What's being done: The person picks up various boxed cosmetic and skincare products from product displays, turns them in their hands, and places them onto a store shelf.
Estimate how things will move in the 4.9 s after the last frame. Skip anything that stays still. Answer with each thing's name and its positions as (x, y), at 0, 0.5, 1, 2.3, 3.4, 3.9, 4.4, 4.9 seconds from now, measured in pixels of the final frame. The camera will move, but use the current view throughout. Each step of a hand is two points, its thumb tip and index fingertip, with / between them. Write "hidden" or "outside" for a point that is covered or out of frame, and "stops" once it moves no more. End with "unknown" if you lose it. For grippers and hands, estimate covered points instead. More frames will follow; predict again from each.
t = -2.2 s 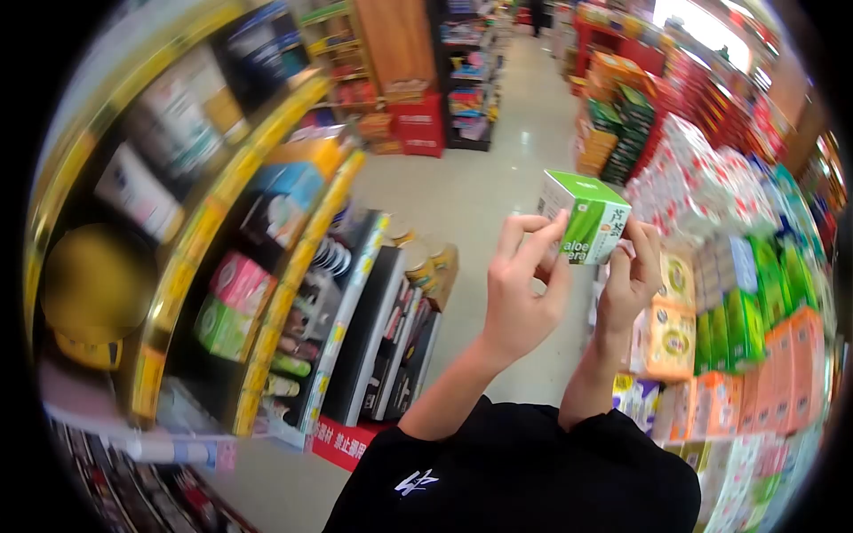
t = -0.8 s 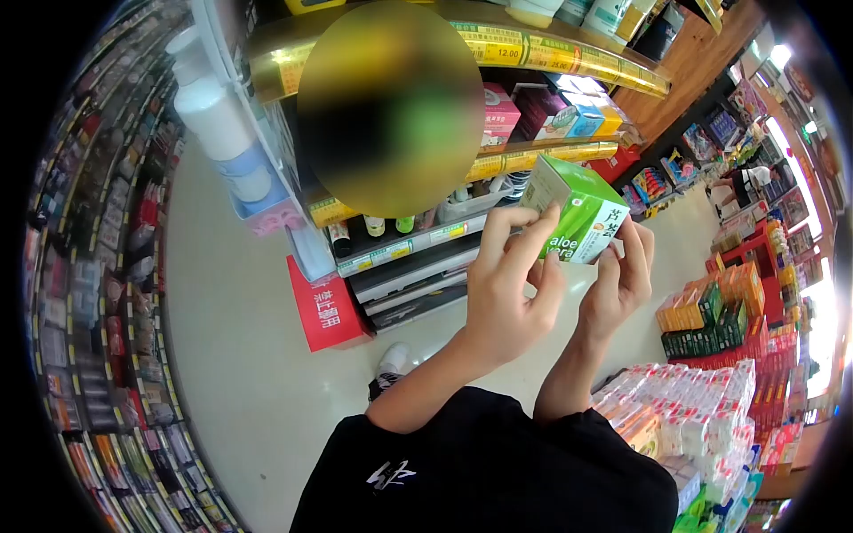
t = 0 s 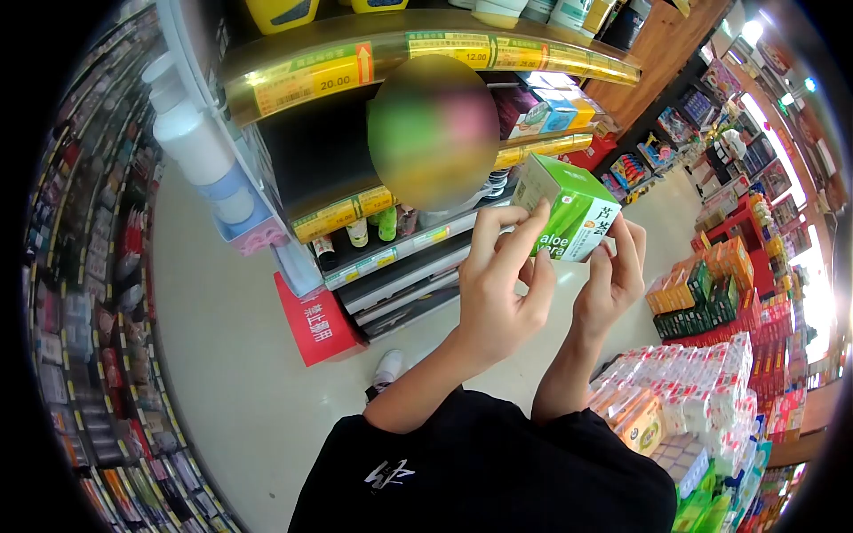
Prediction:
green aloe vera box: (565, 207) (577, 210) (626, 234) (643, 264) (590, 215) (553, 174) (540, 140) (531, 133)
left hand: (537, 253)/(546, 205) (549, 255)/(559, 207) (594, 273)/(615, 229) (613, 295)/(637, 255) (554, 248)/(571, 202) (515, 201)/(528, 156) (515, 169)/(519, 127) (515, 164)/(515, 119)
right hand: (598, 245)/(611, 205) (607, 246)/(621, 209) (642, 273)/(662, 237) (652, 293)/(672, 266) (615, 251)/(628, 218) (582, 210)/(596, 176) (572, 171)/(583, 130) (564, 162)/(570, 119)

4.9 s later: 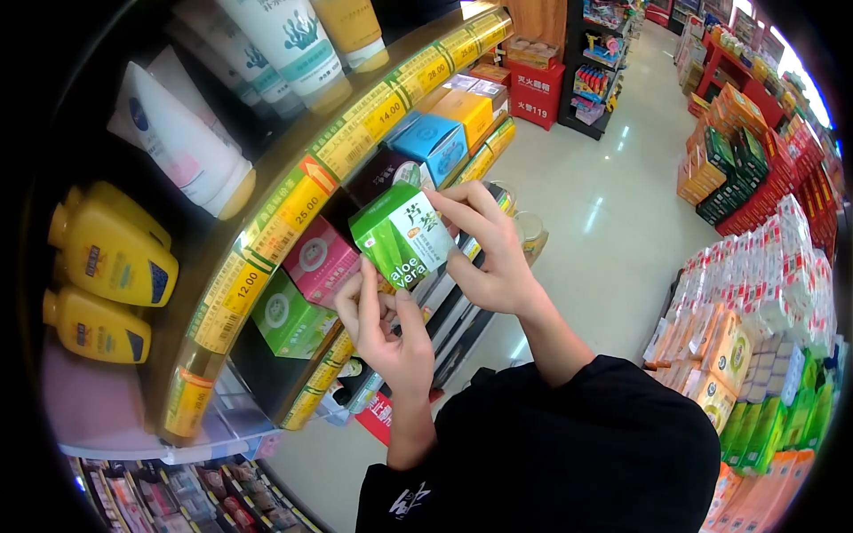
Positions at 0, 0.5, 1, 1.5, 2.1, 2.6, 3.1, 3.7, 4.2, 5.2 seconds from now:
green aloe vera box: (401, 236) (390, 242) (386, 243) (380, 247) (371, 249) (354, 232) stops
left hand: (402, 296)/(364, 253) (393, 301)/(353, 264) (391, 305)/(349, 267) (388, 309)/(345, 273) (386, 311)/(345, 277) (393, 299)/(357, 263) (293, 371)/(270, 357) (272, 375)/(252, 356) (279, 393)/(257, 373) (711, 527)/(712, 525)
right hand: (457, 250)/(427, 195) (452, 261)/(415, 201) (444, 263)/(410, 205) (438, 264)/(402, 207) (419, 258)/(392, 210) (396, 244)/(389, 224) (397, 260)/(388, 245) (447, 295)/(434, 282) (493, 356)/(480, 344) outside

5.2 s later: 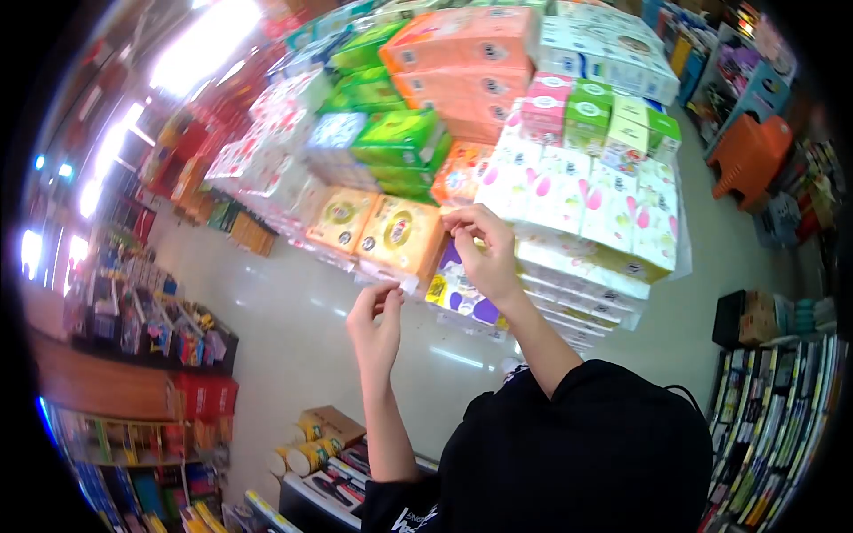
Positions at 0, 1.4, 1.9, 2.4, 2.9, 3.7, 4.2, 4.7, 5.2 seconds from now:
pale yellow cartoon box: (624, 147) (640, 150) (625, 156) (357, 269) (224, 519) outside outside outside outside
left hand: (393, 292)/(395, 286) (603, 183)/(602, 146) (601, 197)/(586, 139) (391, 287)/(338, 245) (263, 497)/(220, 498) outside outside outside outside
right hand: (459, 230)/(448, 222) (640, 187)/(650, 163) (630, 187)/(638, 156) (426, 257)/(408, 213) (253, 463)/(222, 451) outside outside outside outside

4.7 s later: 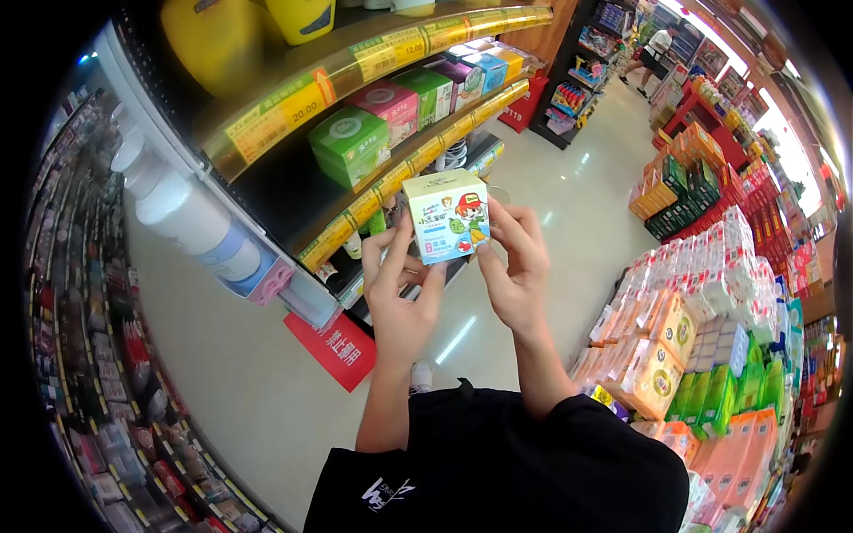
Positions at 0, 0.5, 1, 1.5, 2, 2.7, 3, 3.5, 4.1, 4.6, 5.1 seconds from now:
pale yellow cartoon box: (446, 216) (410, 207) (389, 201) (431, 205) (480, 214) (459, 221) (377, 217) (321, 204) (313, 193) (311, 187) (307, 180)
left hand: (440, 266)/(409, 213) (403, 260)/(367, 205) (381, 250)/(344, 194) (416, 250)/(386, 186) (457, 257)/(440, 192) (443, 271)/(421, 205) (375, 274)/(336, 212) (337, 262)/(282, 210) (341, 258)/(285, 216) (350, 250)/(296, 211) (353, 242)/(304, 207)
right hand: (482, 248)/(485, 197) (446, 240)/(447, 182) (423, 234)/(427, 174) (460, 244)/(476, 184) (503, 254)/(526, 198) (490, 257)/(509, 204) (419, 249)/(427, 191) (361, 230)/(360, 176) (347, 215)/(348, 180) (348, 208)/(347, 180) (351, 230)/(346, 193)

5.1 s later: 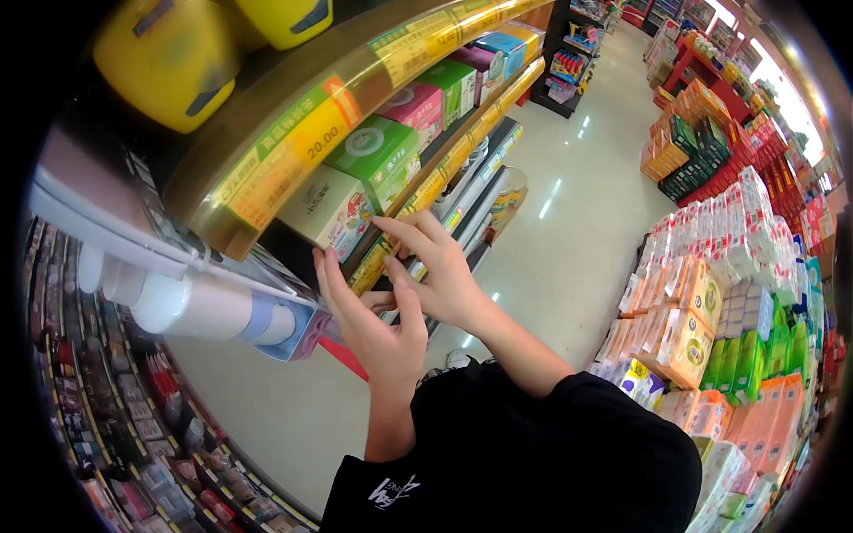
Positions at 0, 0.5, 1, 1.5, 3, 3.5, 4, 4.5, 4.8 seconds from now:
left hand: (399, 281)/(333, 248) (548, 298)/(552, 279) (659, 342)/(671, 329) (687, 413)/(704, 400) (678, 416)/(707, 430) (697, 411)/(714, 418) (719, 505)/(720, 502) (743, 506)/(737, 506) (768, 468)/(769, 466)
right hand: (391, 263)/(379, 222) (500, 264)/(500, 229) (629, 289)/(633, 269) (683, 404)/(664, 351) (630, 380)/(626, 383) (663, 400)/(649, 393) (700, 481)/(721, 444) (741, 475)/(750, 456) (755, 473)/(757, 469)

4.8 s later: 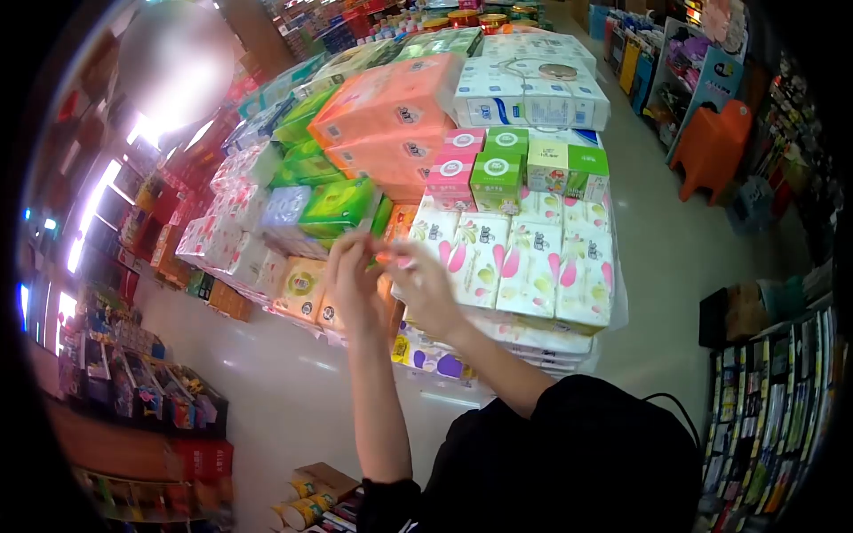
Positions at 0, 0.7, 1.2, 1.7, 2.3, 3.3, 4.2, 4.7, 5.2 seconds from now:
pink box with round white logo: (450, 180) (432, 198) (255, 365) outside hidden hidden hidden hidden hidden
left hand: (361, 250)/(365, 231) (404, 209)/(415, 205) (257, 388)/(243, 377) outside unknown
right hand: (388, 268)/(388, 251) (422, 249)/(450, 210) (286, 395)/(266, 362) outside unknown

